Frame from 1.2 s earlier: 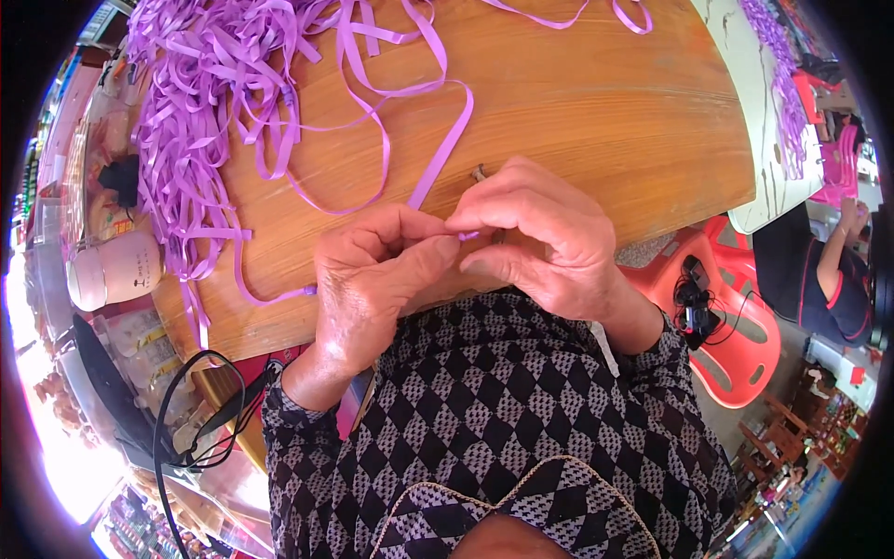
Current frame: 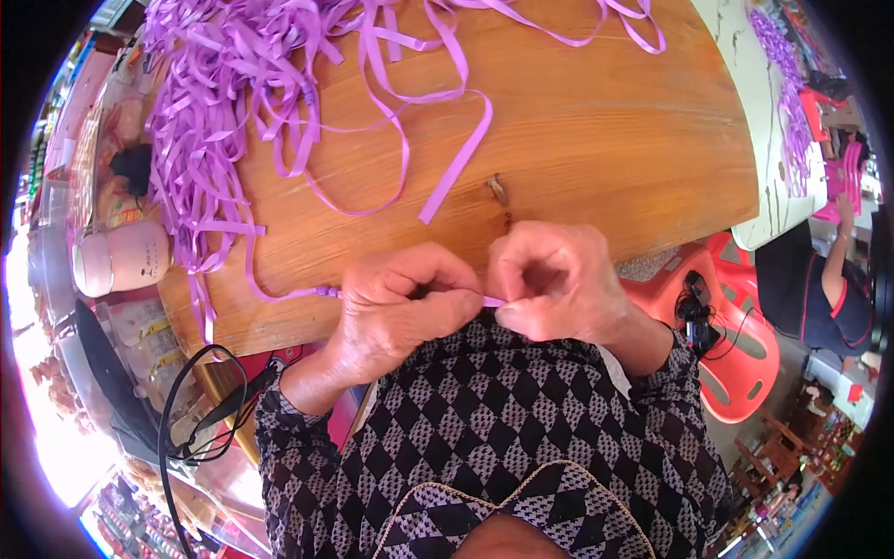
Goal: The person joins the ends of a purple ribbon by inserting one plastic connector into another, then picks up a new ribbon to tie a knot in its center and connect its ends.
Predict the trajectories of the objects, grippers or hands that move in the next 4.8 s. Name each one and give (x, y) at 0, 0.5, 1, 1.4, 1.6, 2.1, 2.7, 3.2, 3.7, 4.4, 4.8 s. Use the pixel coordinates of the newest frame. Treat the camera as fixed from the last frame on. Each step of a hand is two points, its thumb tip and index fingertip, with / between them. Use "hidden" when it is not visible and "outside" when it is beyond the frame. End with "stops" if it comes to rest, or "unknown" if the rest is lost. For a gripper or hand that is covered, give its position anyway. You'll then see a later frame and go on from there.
purple ribbon with plastic end connectors: (405, 293) (396, 240) (460, 266) (457, 144) (456, 145) (432, 119) (468, 214) (468, 234) (468, 226) (441, 214) (436, 209)
left hand: (473, 301)/(469, 290) (411, 261)/(409, 243) (438, 273)/(440, 275) (202, 223)/(212, 243) (163, 227)/(175, 240) (136, 218)/(144, 204) (427, 225)/(422, 203) (457, 250)/(459, 222) (456, 241)/(453, 222) (458, 246)/(454, 224) (463, 247)/(456, 224)
right hand: (510, 309)/(523, 288) (572, 185)/(580, 140) (486, 261)/(479, 237) (724, 143)/(720, 128) (766, 166)/(762, 157) (756, 147)/(745, 130) (516, 211)/(506, 183) (493, 230)/(489, 213) (483, 239)/(484, 216) (481, 251)/(486, 228) (481, 250)/(488, 235)

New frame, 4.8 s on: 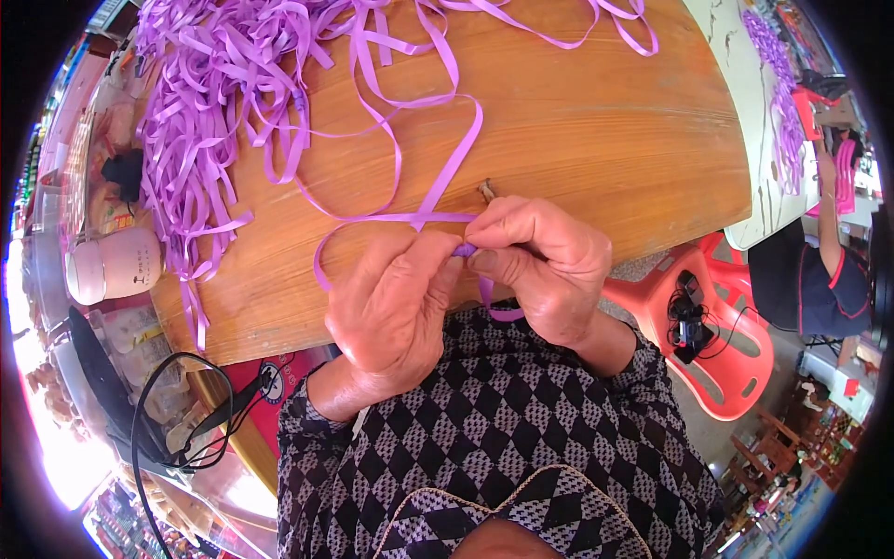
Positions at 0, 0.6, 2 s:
left hand: (455, 257)/(447, 234) (451, 258)/(452, 228) (428, 187)/(391, 128)
right hand: (473, 260)/(479, 245) (469, 249)/(473, 239) outside

